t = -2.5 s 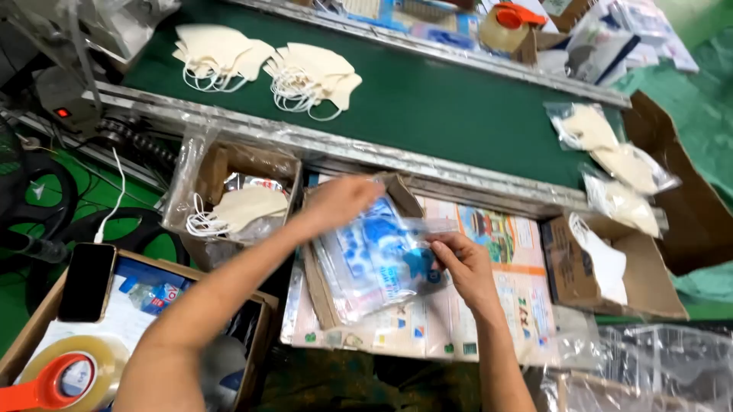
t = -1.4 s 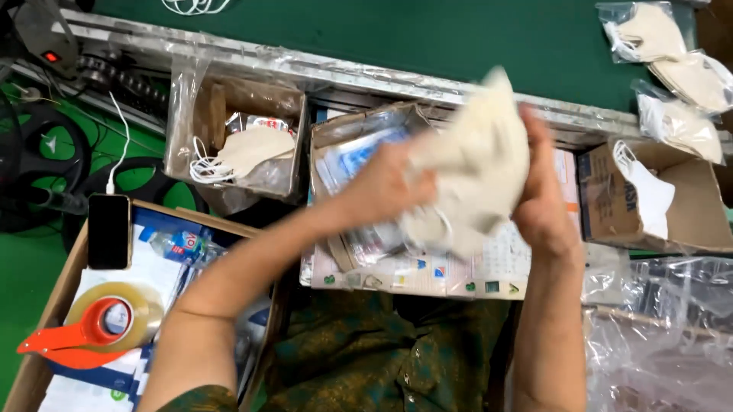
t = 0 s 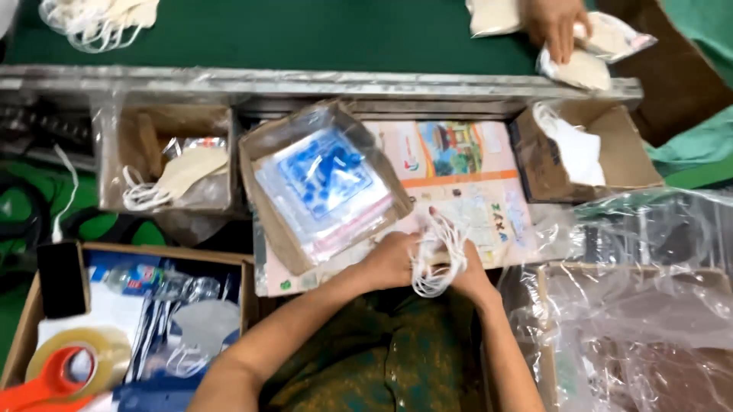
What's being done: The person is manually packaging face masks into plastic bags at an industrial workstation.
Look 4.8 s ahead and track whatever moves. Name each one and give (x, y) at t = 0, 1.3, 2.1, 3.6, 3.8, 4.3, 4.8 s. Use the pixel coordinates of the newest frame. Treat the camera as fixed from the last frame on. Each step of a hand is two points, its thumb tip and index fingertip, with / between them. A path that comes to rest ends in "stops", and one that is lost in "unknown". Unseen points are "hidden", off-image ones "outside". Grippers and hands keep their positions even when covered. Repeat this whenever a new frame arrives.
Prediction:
stack of cream face masks: (439, 254) (482, 224) (482, 238) (534, 322) (538, 316) (488, 302) (437, 247)
clear plastic bag with blue print: (324, 183) (412, 184) (466, 237) (513, 309) (518, 305) (484, 289) (435, 239)
left hand: (438, 274)/(446, 250) (414, 206)/(417, 184) (465, 273)/(476, 222) (484, 296)/(497, 231) (494, 292)/(505, 233) (459, 251)/(481, 234) (419, 197)/(409, 195)
right hand: (423, 262)/(434, 216) (454, 239)/(470, 223) (487, 268)/(489, 249) (648, 392)/(660, 364) (683, 359)/(715, 337) (533, 288)/(520, 260) (497, 228)/(511, 237)

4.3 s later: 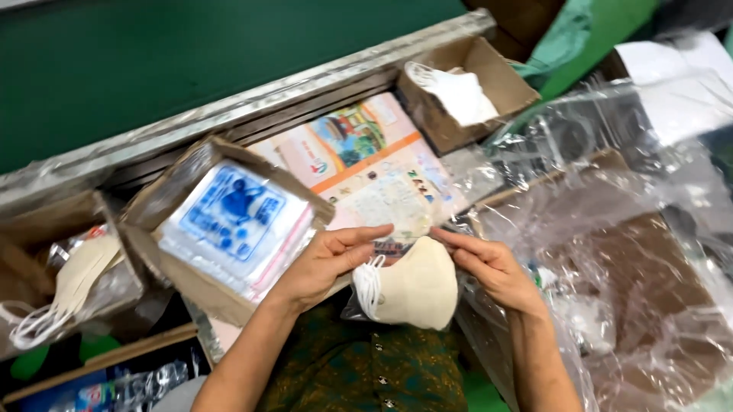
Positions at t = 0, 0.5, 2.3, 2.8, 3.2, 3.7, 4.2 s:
stack of cream face masks: (409, 286) (361, 249) outside outside outside outside hidden
clear plastic bag with blue print: (404, 275) (357, 242) outside outside outside outside hidden
stack of cream face masks: hidden outside (322, 169) (381, 170) (348, 211) (315, 253) (298, 252)
left hand: (371, 249)/(389, 224) (322, 211)/(314, 212) (286, 192)/(290, 158) (327, 250)/(331, 216) unknown
right hand: (455, 253)/(436, 232) (408, 210)/(423, 214) (349, 196)/(370, 119) (377, 201)/(383, 175) (349, 242)/(410, 180) (346, 263)/(342, 231) (329, 265)/(325, 228)

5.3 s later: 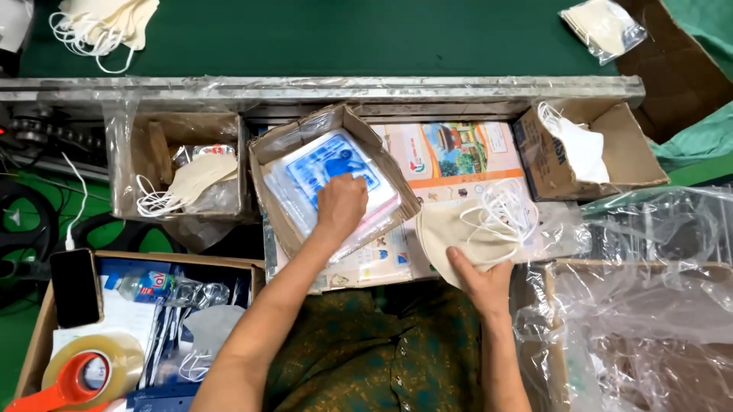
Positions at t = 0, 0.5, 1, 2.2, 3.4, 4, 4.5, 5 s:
stack of cream face masks: (472, 232) (437, 213) (453, 230) (473, 290) (487, 293) (460, 254) (479, 40) (479, 40)
clear plastic bag with blue print: (330, 177) (350, 180) (440, 233) (471, 276) (485, 284) (458, 249) (482, 43) (482, 43)
left hand: (363, 189)/(360, 190) (382, 189)/(381, 186) (445, 247)/(453, 218) (478, 267)/(497, 218) (482, 262)/(497, 225) (443, 203)/(432, 194) (345, 114)/(333, 85) (377, 193)/(368, 163)
right hand: (451, 253)/(463, 233) (421, 228)/(428, 213) (474, 245)/(471, 231) (531, 253)/(539, 240) (541, 283)/(528, 262) (506, 243)/(535, 247) (504, 126)/(502, 113) (466, 176)/(465, 178)

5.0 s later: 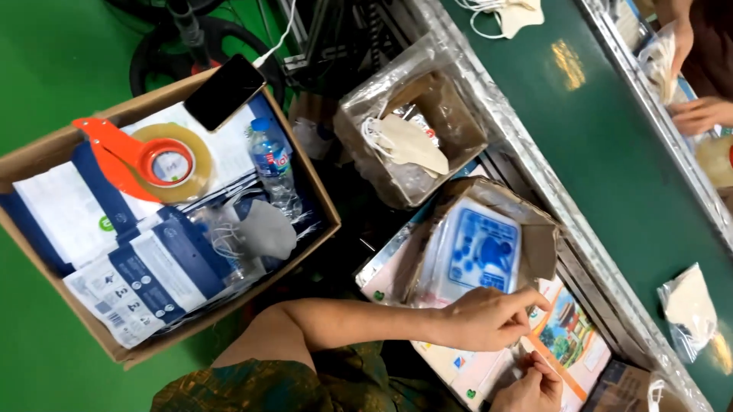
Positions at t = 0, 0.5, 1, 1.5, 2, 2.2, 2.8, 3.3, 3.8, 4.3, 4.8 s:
stack of cream face masks: (504, 14) (504, 14) (504, 14) (504, 14) (504, 14) (572, 70) (610, 361) outside outside (510, 410) outside
left hand: (522, 329)/(543, 305) (539, 290)/(563, 276) (569, 221)/(591, 210) (566, 218)/(586, 206) (576, 155)/(621, 90) (575, 128)/(595, 66) (586, 333)/(602, 326) (550, 372)/(561, 339) (529, 408)/(549, 395) outside/(540, 373) outside
right hand: (538, 364)/(538, 366) (527, 368)/(524, 367) (517, 376)/(513, 371) (522, 364)/(518, 359) (514, 363)/(507, 358) (516, 359)/(510, 355) outside/(672, 391) outside outside (472, 405)/(504, 396) (474, 403)/(511, 383)

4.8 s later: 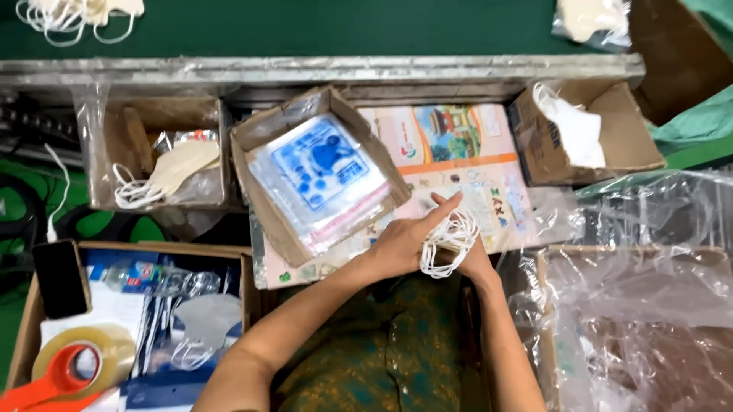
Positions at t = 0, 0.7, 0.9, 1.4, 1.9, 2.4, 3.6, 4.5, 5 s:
stack of cream face masks: (449, 240) (475, 213) (467, 216) (436, 203) (464, 223) (464, 222) (455, 286) (459, 297) (486, 324)
clear plastic bag with blue print: (321, 172) (321, 172) (317, 155) (329, 164) (448, 231) (456, 228) (459, 271) (465, 287) (489, 313)
left hand: (443, 254)/(455, 195) (344, 170)/(340, 172) (348, 171)/(347, 173) (374, 170)/(374, 165) (440, 216)/(450, 189) (446, 241)/(459, 200) (451, 260)/(473, 224) (455, 277)/(478, 220) (483, 306)/(520, 260)
right hand: (431, 241)/(441, 197) (457, 229)/(467, 214) (448, 231)/(458, 217) (419, 219)/(424, 208) (471, 215)/(477, 199) (465, 254)/(477, 237) (485, 253)/(487, 244) (631, 283)/(639, 278) (526, 266)/(537, 265)

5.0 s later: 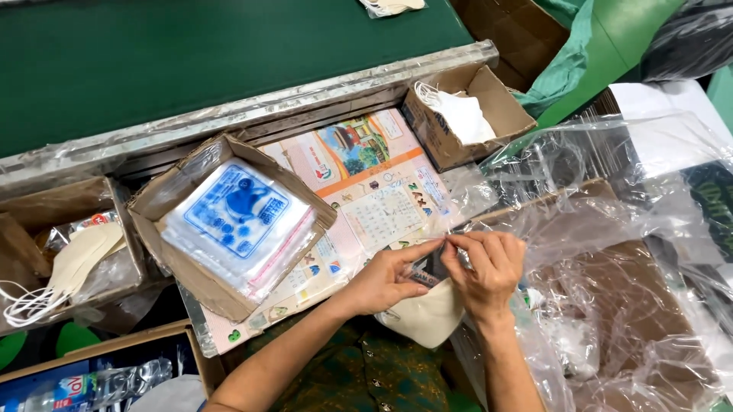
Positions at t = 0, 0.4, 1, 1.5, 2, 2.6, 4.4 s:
stack of cream face masks: (426, 307) (419, 287) (414, 273) (414, 285) (414, 304) (337, 57) (345, 45)
clear plastic bag with blue print: (424, 295) (417, 276) (412, 261) (413, 273) (412, 296) (338, 57) (344, 46)
left hand: (425, 292)/(443, 239) (413, 275)/(406, 211) (406, 256)/(399, 200) (401, 250)/(410, 218) (375, 239)/(376, 253) (416, 116)/(412, 61) (115, 88)/(99, 71)
right hand: (447, 242)/(454, 238) (617, 262)/(618, 263) (481, 254)/(485, 219) (461, 261)/(447, 243) (486, 272)/(483, 279) (461, 250)/(451, 238) (455, 257)/(457, 234)

